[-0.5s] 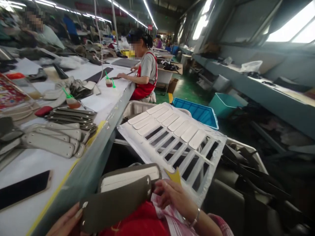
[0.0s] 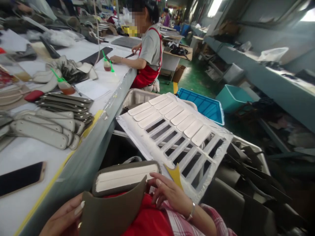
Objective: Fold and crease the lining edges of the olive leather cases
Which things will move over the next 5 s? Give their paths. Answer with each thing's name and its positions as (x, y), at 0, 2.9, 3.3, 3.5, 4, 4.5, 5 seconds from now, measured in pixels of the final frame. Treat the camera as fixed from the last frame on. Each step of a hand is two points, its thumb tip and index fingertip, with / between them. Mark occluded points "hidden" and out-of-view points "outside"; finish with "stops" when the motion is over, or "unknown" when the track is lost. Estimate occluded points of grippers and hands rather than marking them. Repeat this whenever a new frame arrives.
olive leather oval panel with studs: (113, 211) (130, 174) (132, 174) (129, 174) (127, 175) stops
left hand: (89, 200)/(98, 199) (104, 175)/(98, 185) (98, 175)/(95, 183) (98, 175)/(93, 184) (96, 177)/(92, 183) (103, 174)/(105, 163) (158, 183)/(155, 161)
right hand: (158, 181)/(152, 176) (161, 168)/(165, 175) (158, 168)/(163, 174) (157, 167)/(161, 175) (154, 168)/(160, 175) (159, 168)/(164, 174) (160, 169)/(165, 174)

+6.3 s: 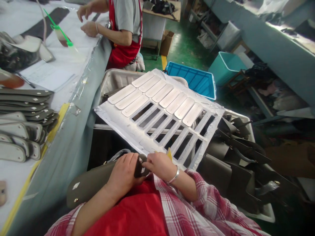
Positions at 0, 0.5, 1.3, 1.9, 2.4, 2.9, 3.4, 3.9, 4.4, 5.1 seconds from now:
olive leather oval panel with studs: (105, 178) (104, 178) (103, 179) (102, 179) (84, 185) (94, 175) (94, 176) (100, 174) (93, 185) (106, 176)
left hand: (145, 172)/(140, 157) (146, 173)/(139, 158) (59, 193)/(57, 204) (59, 193)/(55, 203) (62, 193)/(56, 203) (61, 193)/(54, 200) (59, 194)/(52, 200) (66, 187)/(53, 197) (60, 196)/(53, 194) (99, 194)/(94, 169)
right hand: (143, 163)/(150, 166) (143, 163)/(149, 160) (133, 164)/(137, 161) (131, 164)/(137, 161) (78, 204)/(75, 171) (68, 203)/(69, 179) (68, 210)/(69, 178) (65, 212)/(70, 174) (114, 194)/(111, 161) (113, 188)/(115, 160)

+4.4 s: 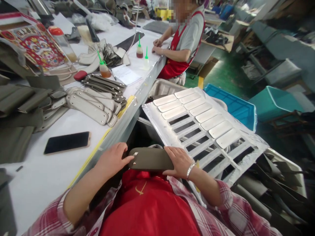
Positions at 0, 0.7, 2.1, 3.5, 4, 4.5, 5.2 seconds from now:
olive leather oval panel with studs: (153, 159) (159, 157) (161, 154) (161, 155) (153, 159) (161, 160) (161, 161)
left hand: (135, 156)/(129, 152) (153, 168)/(151, 148) (136, 161)/(137, 147) (132, 154)/(127, 154) (130, 151)/(129, 146) (153, 152)/(151, 151) (156, 172)/(155, 151)
right hand: (164, 174)/(165, 148) (165, 169)/(166, 149) (136, 169)/(138, 147) (135, 169)/(134, 146) (157, 159)/(160, 141) (168, 153)/(172, 153) (164, 176)/(165, 151)

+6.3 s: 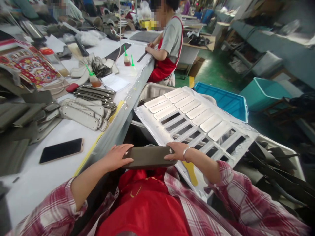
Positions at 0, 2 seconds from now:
olive leather oval panel with studs: (149, 156) (157, 159)
olive leather case with white base insert: (148, 168) (156, 175)
left hand: (132, 159)/(134, 146) (154, 169)/(152, 146)
right hand: (165, 158)/(167, 148) (178, 150)/(172, 152)

